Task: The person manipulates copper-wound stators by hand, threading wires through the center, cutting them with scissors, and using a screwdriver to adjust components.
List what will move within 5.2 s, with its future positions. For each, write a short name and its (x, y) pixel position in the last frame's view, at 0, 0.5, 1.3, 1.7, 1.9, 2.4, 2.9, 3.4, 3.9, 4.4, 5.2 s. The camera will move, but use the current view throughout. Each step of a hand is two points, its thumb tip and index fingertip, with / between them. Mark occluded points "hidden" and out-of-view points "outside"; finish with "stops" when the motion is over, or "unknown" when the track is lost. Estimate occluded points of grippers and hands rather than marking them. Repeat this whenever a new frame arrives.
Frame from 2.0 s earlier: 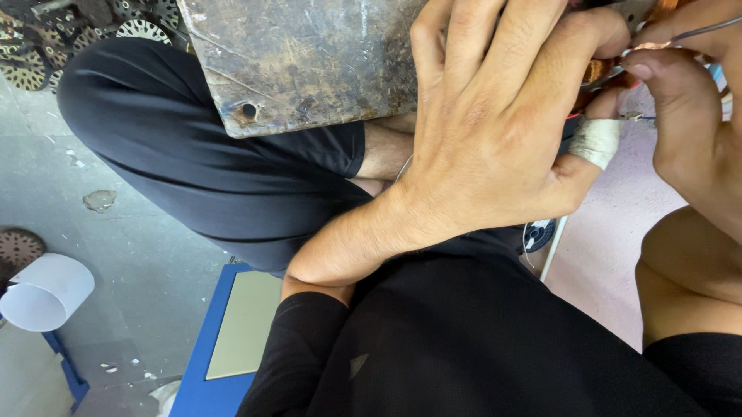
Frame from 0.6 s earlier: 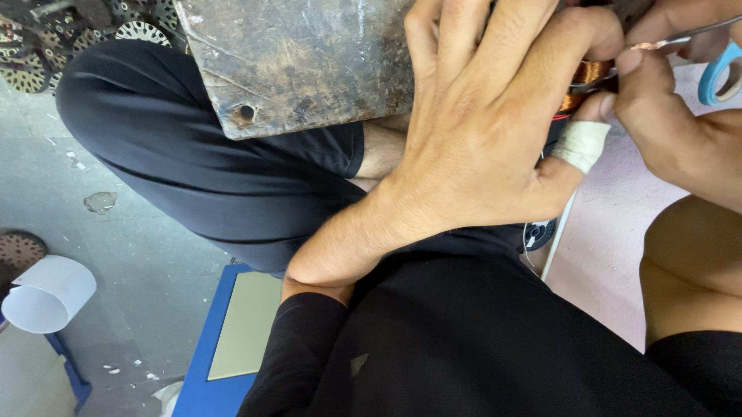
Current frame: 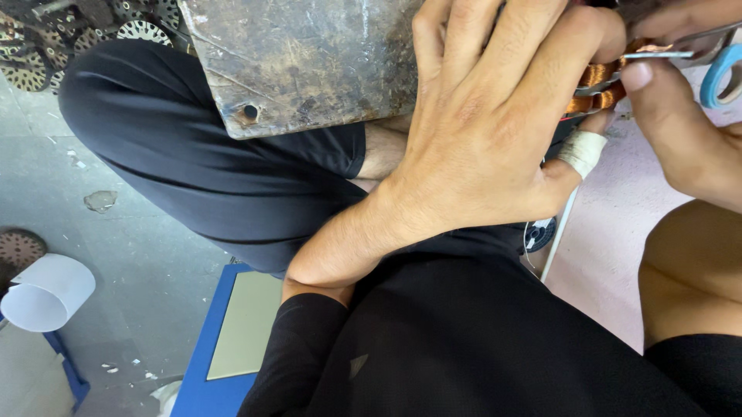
right hand: (640, 64)/(631, 60) (649, 68)/(643, 63) (651, 74)/(648, 54) (662, 65)/(647, 68) (667, 65)/(648, 66) (655, 60)/(640, 63) (655, 55)/(640, 58) (651, 65)/(638, 58) (657, 70)/(639, 65) (651, 74)/(629, 72) (650, 71)/(643, 70)

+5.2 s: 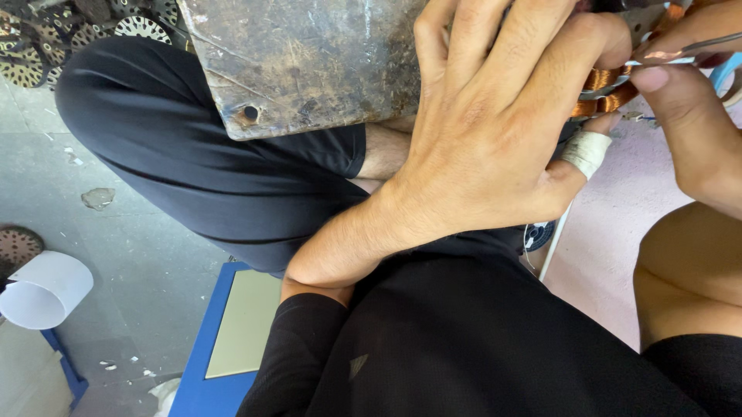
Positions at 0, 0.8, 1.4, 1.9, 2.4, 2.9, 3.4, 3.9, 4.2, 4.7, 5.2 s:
left hand: (587, 118)/(604, 67) (582, 119)/(607, 70) (581, 124)/(606, 72) (579, 123)/(606, 70) (580, 121)/(608, 71) (576, 124)/(607, 58) (583, 122)/(610, 64) (584, 122)/(612, 53) (584, 121)/(613, 49) (578, 119)/(616, 49) (570, 112)/(609, 40)
right hand: (653, 73)/(646, 72) (649, 71)/(651, 74) (637, 62)/(628, 73) (637, 63)/(626, 82) (652, 64)/(639, 70) (647, 70)/(638, 62) (657, 60)/(647, 64) (648, 58)/(635, 76) (656, 60)/(640, 59) (650, 74)/(641, 72) (653, 76)/(646, 75)

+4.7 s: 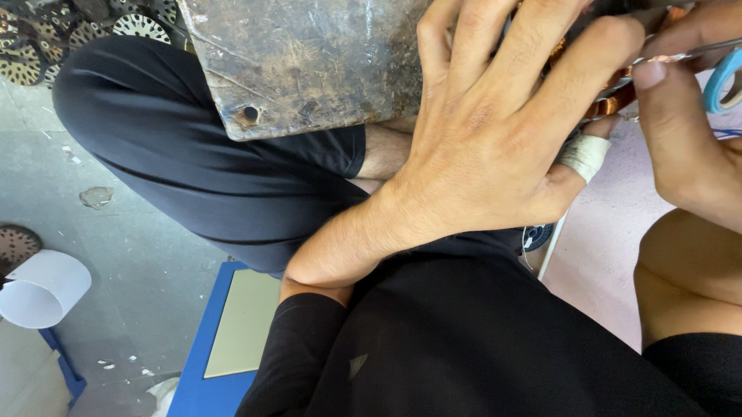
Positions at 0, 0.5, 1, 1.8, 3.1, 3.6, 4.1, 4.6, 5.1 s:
copper-wound stator with shaft and wires: (610, 74) (609, 70) (612, 68) (609, 70) (666, 27) outside outside outside outside
blue-handled scissors: (723, 83) (723, 83) (723, 83) (723, 83) (723, 83) (682, 110) (648, 132) (619, 151) (617, 150)
left hand: (577, 121)/(615, 53) (569, 115)/(609, 44) (561, 118)/(607, 43) (587, 103)/(617, 55) (704, 68)/(705, 12) (719, 62)/(716, 22) (686, 73)/(666, 51) (676, 84)/(664, 56) (674, 107)/(666, 67)
right hand: (648, 77)/(639, 75) (651, 79)/(644, 79) (650, 71)/(646, 74) (647, 77)/(640, 82) (693, 82)/(695, 61) unknown

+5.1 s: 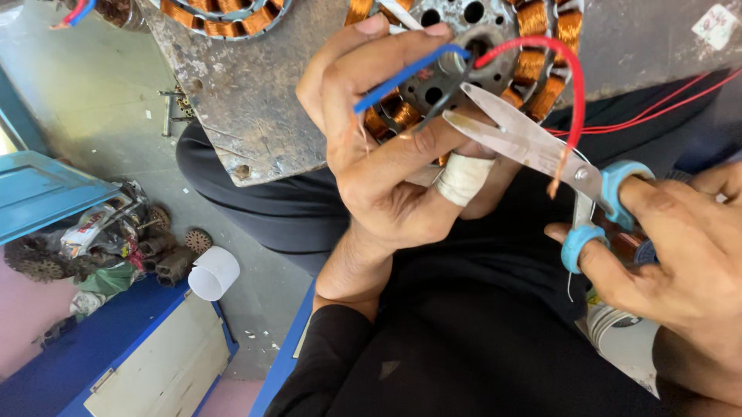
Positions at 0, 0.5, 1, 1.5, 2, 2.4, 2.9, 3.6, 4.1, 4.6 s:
copper-wound stator with shaft and wires: (464, 41) (465, 81) (466, 82) (464, 71) (471, 58) (462, 60) (462, 82) (451, 116) (465, 119) (431, 128)
blue-handled scissors: (576, 176) (566, 184) (576, 183) outside outside outside stops
left hand: (505, 153)/(482, 117) (494, 161)/(484, 125) (500, 157)/(488, 126) (501, 149)/(487, 107) (506, 136)/(493, 98) (500, 139)/(484, 106) (489, 140)/(479, 106) (482, 159)/(468, 139) (483, 164)/(471, 147) (434, 176)/(436, 141)
right hand: (566, 225)/(586, 227) (557, 234)/(612, 211) (573, 232)/(619, 208) (652, 160)/(693, 132) unknown

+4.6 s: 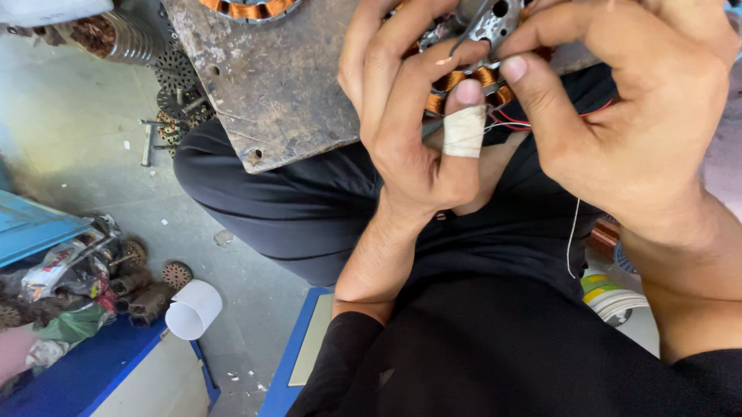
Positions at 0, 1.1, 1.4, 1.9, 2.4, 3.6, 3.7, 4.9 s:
copper-wound stator with shaft and wires: (475, 35) (460, 50) (460, 52) (466, 49) (472, 47) (547, 5) (573, 2) outside
left hand: (478, 82)/(479, 49) (472, 96)/(468, 67) (476, 99)/(473, 71) (481, 99)/(485, 67) (488, 89)/(484, 59) (552, 79)/(533, 44) (583, 65)/(530, 25) outside
right hand: (545, 57)/(560, 39) (509, 64)/(532, 36) (508, 64)/(525, 35) (507, 61)/(519, 30) (513, 80)/(525, 50) (598, 80)/(604, 61) (614, 82)/(655, 47) (553, 135)/(618, 91)

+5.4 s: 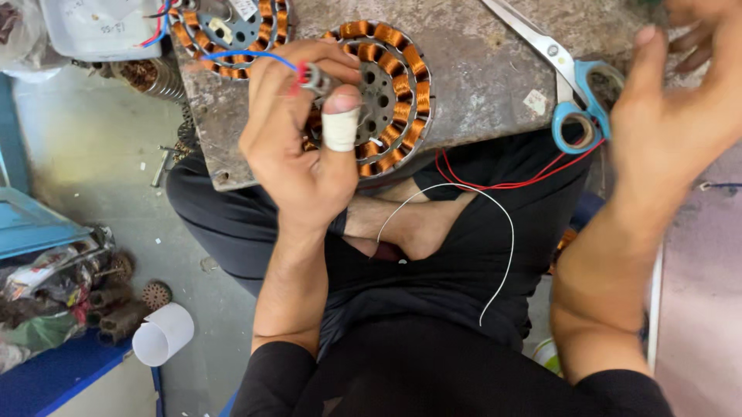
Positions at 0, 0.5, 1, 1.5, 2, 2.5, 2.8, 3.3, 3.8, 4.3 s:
copper-wound stator with shaft and wires: (359, 98) (347, 81) (338, 81) (352, 90) (354, 96) (354, 98) (349, 98) (349, 97) (353, 108) (355, 109)
green-handled screwdriver: hidden hidden (579, 115) (458, 121) (476, 155) (458, 159) (472, 171) (493, 170) (440, 171) (510, 215)
left hand: (347, 82)/(346, 78) (361, 104)/(344, 57) (350, 115)/(312, 84) (383, 143)/(355, 103) (383, 146)/(354, 105) (383, 148)/(354, 107) (384, 146)/(353, 107) (384, 149)/(354, 113) (387, 161)/(359, 121) (367, 101)/(336, 83)

